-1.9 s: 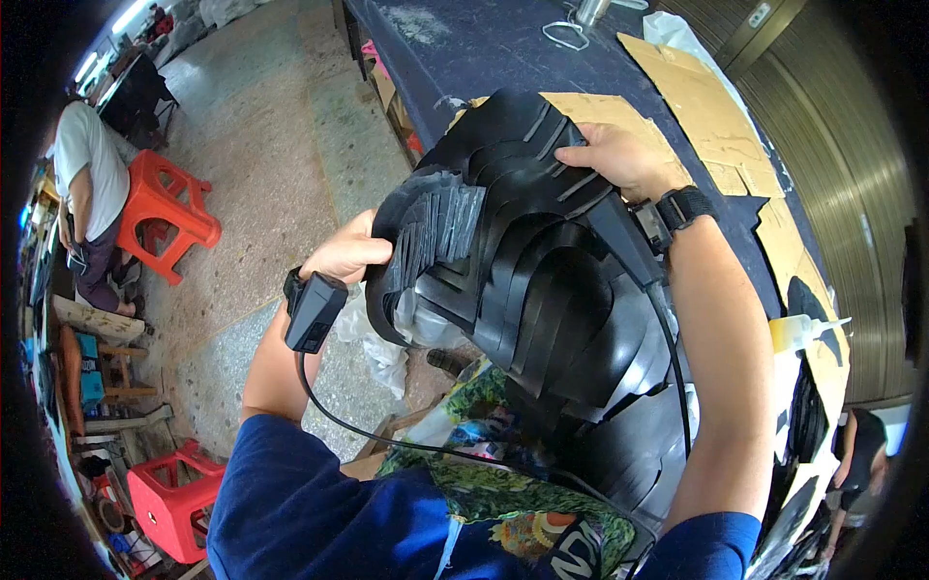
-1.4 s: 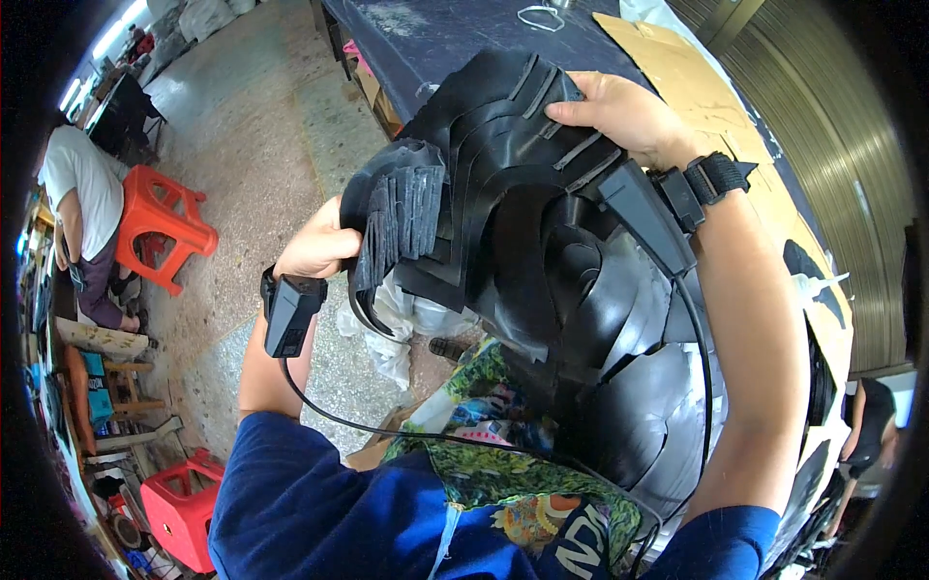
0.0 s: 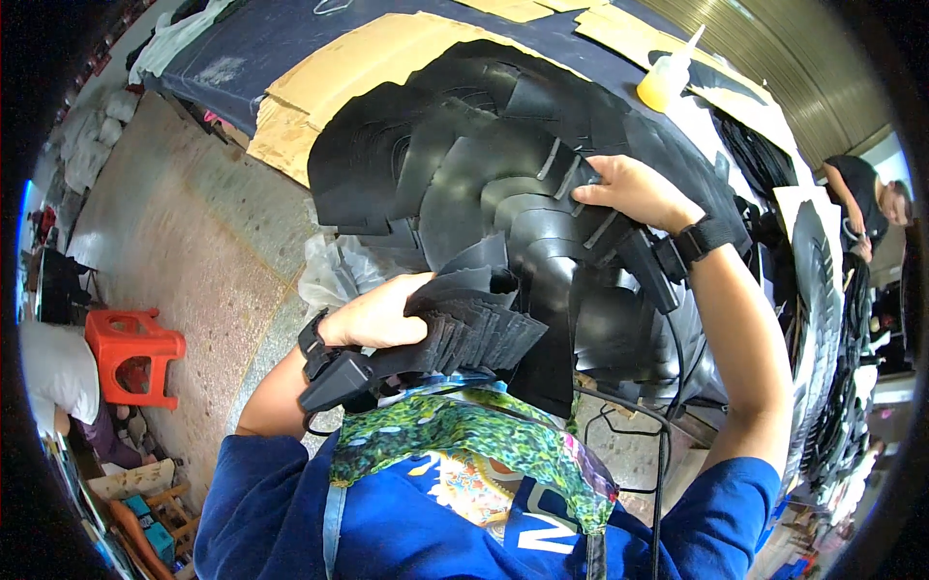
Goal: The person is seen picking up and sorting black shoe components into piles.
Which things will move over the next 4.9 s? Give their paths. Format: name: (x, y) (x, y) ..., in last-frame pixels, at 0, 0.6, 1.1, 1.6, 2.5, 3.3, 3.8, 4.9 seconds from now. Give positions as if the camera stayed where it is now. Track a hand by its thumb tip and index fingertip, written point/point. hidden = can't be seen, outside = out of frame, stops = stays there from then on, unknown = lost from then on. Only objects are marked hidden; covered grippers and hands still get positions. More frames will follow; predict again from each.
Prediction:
bundle of curved black leather strips: (467, 316) (376, 273) (484, 227) (492, 231) (504, 217) (475, 198) (583, 405) (490, 286)
fanned stack of black shoe uppers: (508, 217) (514, 221) (555, 217) (583, 187) stops
curved black leather piece: hidden hidden hidden hidden (549, 250) (733, 256) (641, 337) (648, 330)
left hand: (424, 329)/(465, 295) (355, 317)/(408, 282) (474, 242)/(517, 226) (472, 261)/(522, 228) (528, 266)/(542, 220) (477, 255)/(474, 202) (542, 388)/(570, 378) (571, 355)/(580, 347)
right hand: (573, 193)/(573, 187) (572, 200)/(594, 180) (576, 192)/(592, 180) (615, 180)/(610, 174) (568, 317)/(578, 264) (743, 255)/(756, 238) (652, 310)/(658, 288) (652, 309)/(664, 276)

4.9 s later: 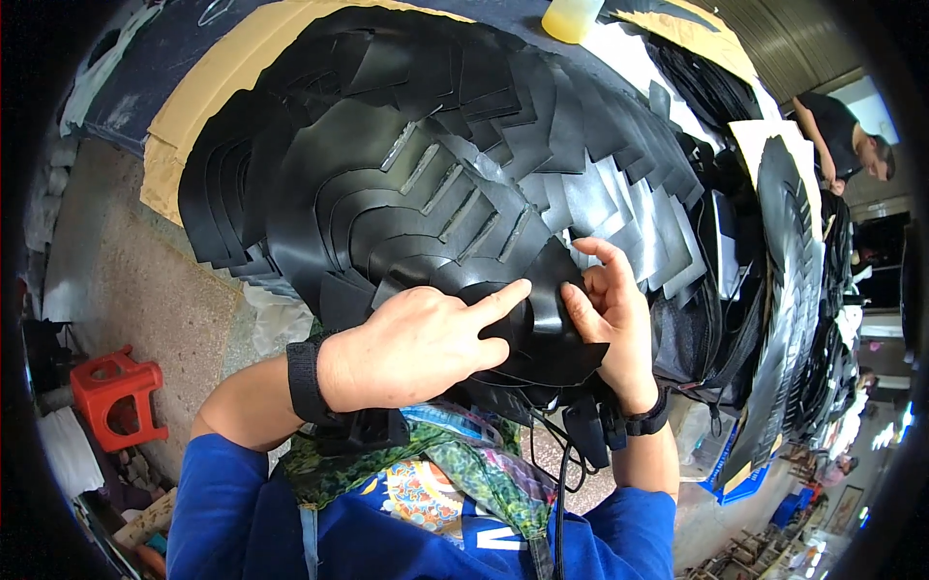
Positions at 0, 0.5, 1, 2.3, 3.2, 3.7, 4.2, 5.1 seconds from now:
bundle of curved black leather strips: (348, 300) (374, 292) (369, 272) (352, 349) (428, 386) (429, 386) (364, 302) (372, 278)
curved black leather piece: hidden hidden (414, 332) (543, 320) (539, 299) (528, 300) (511, 322) hidden
left hand: (456, 363)/(466, 353) (350, 376)/(363, 316) (400, 335)/(409, 266) (359, 416)/(375, 365) (444, 352)/(485, 326) (437, 361)/(483, 333) (367, 319)/(383, 281) (401, 315)/(415, 278)
right hand: (564, 291)/(577, 248) (555, 289)/(549, 246) (437, 363)/(440, 292) (548, 260)/(560, 237) (546, 259)/(561, 229) (549, 263)/(535, 221) (533, 289)/(539, 243) (426, 349)/(443, 298)

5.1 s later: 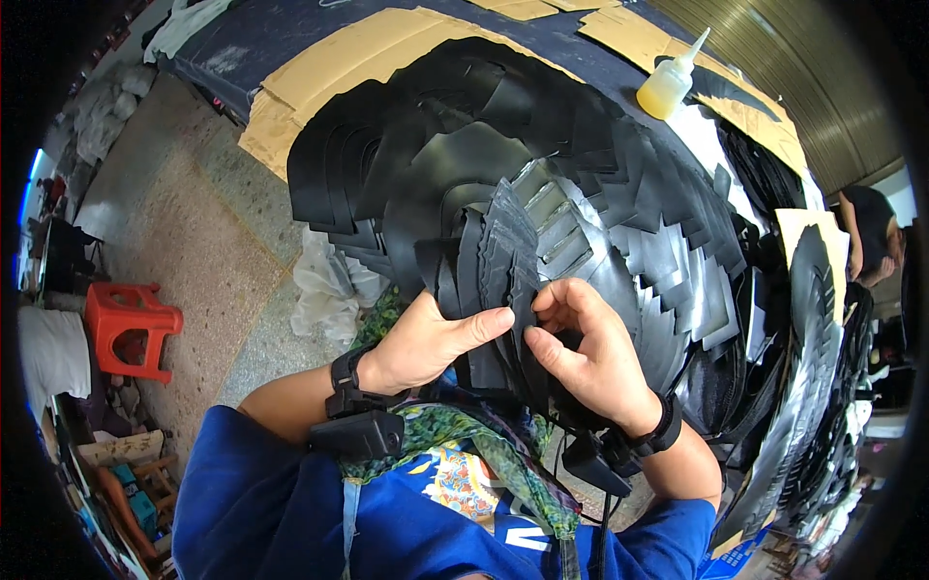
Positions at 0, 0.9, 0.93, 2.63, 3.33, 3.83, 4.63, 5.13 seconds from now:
bundle of curved black leather strips: (491, 275) (488, 271) (488, 270) (425, 278) (468, 370) (454, 269) (451, 267) (478, 288)
curved black leather piece: (530, 326) (531, 329) (538, 328) (576, 339) (566, 347) hidden hidden hidden
curved black leather piece: hidden hidden hidden hidden hidden (492, 303) (485, 299) (574, 351)
left hand: (510, 310)/(524, 285) (492, 309)/(508, 269) (485, 309)/(502, 270) (495, 338)/(527, 330) (458, 362)/(507, 334) (467, 309)/(484, 279) (478, 307)/(492, 275) (478, 311)/(491, 279)
right hand: (518, 346)/(539, 308) (573, 330)/(575, 312) (587, 328)/(590, 311) (595, 305)/(599, 274) (591, 304)/(584, 261) (485, 362)/(513, 317) (493, 327)/(509, 305) (616, 329)/(626, 296)

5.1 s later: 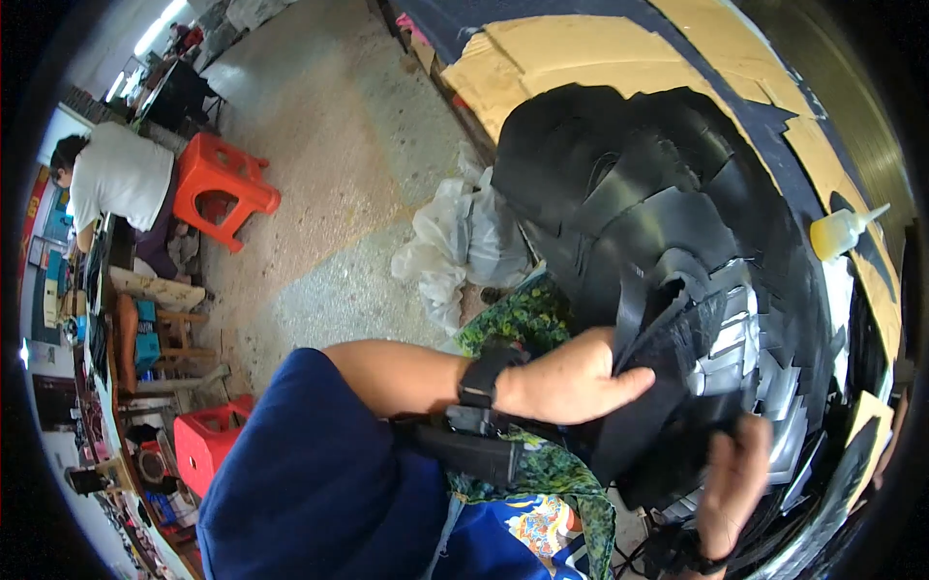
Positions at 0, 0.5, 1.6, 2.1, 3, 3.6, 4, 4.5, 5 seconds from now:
bundle of curved black leather strips: (656, 355) (584, 451) (615, 296) (613, 297) (622, 325) (634, 320) (634, 315) (577, 312) (552, 320)
curved black leather piece: (682, 442) (685, 436) (695, 412) (694, 413) (680, 434) hidden hidden hidden hidden
curved black leather piece: hidden hidden hidden hidden hidden (644, 371) (646, 372) (756, 430) (887, 371)
left hand: (647, 377)/(668, 352) (549, 425)/(608, 428) (643, 393)/(660, 392) (643, 394)/(660, 389) (616, 321)/(632, 321) (630, 352)/(656, 338) (630, 344)/(656, 329) (577, 300)/(605, 277) (528, 281)/(571, 271)
right hand: (725, 442)/(746, 419) (726, 423)/(738, 408) (719, 382)/(729, 370) (718, 390)/(738, 365) (686, 418)/(710, 391) (632, 389)/(670, 368) (624, 404)/(656, 370) (781, 425)/(791, 415) unknown

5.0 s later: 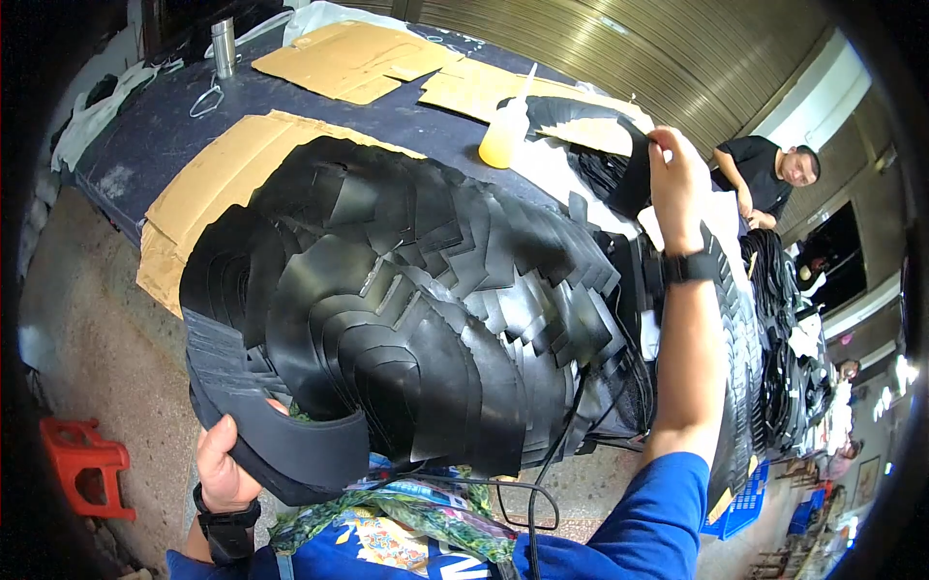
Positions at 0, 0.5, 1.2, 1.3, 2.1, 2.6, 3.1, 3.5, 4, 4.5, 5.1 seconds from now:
bundle of curved black leather strips: (261, 428) (298, 372) (288, 361) (289, 365) (266, 436) (335, 449) (354, 428) (359, 427) (366, 428) (360, 420) (299, 343)
curved black leather piece: hidden hidden (333, 383) (334, 383) (473, 411) (440, 368) (431, 358) (432, 356) (432, 355) (405, 353) hidden
left hand: (222, 419)/(252, 386) (287, 383)/(308, 346) (304, 392)/(317, 355) (310, 395)/(319, 360) (270, 465)/(274, 433) (339, 427)/(349, 406) (359, 407)/(362, 387) (365, 404)/(369, 386) (364, 409)/(367, 390) (352, 402)/(360, 383) (310, 375)/(328, 350)
right hand: (649, 144)/(650, 136) (388, 360)/(390, 317) (348, 417)/(347, 366) (348, 416)/(344, 365) (475, 347)/(481, 322) (441, 328)/(445, 309) (439, 327)/(444, 309) (447, 333)/(455, 324) (438, 318)/(455, 317) (431, 328)/(416, 297) (333, 431)/(339, 382)

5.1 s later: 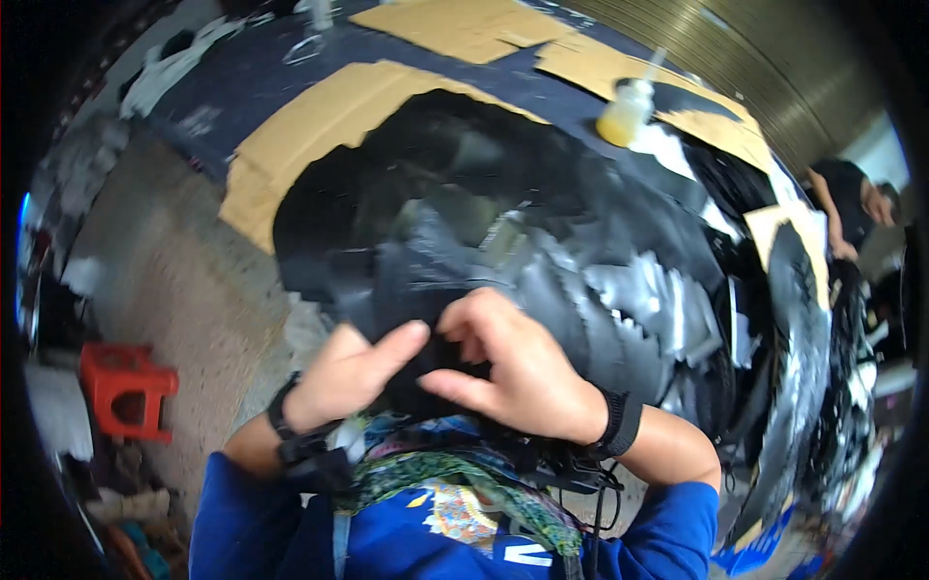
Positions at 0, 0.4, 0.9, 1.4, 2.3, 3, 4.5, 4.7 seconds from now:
bundle of curved black leather strips: (406, 290) (403, 292) (419, 299) (444, 376) (425, 380) (440, 376) (377, 292) (382, 292)
curved black leather piece: hidden (444, 315) (454, 329) (536, 324) (524, 304) (524, 304) hidden hidden
left hand: (416, 325)/(436, 301) (427, 320)/(452, 298) (421, 324)/(434, 296) (401, 393)/(426, 365) (444, 340)/(455, 330) (450, 333)/(468, 325) (398, 319)/(419, 288) (408, 314)/(425, 285)
right hand: (432, 387)/(450, 335) (434, 352)/(459, 306) (465, 338)/(469, 305) (539, 269)/(541, 259) (532, 266)/(538, 258) (538, 264)/(552, 263) (415, 351)/(440, 287) (430, 326)/(451, 286)

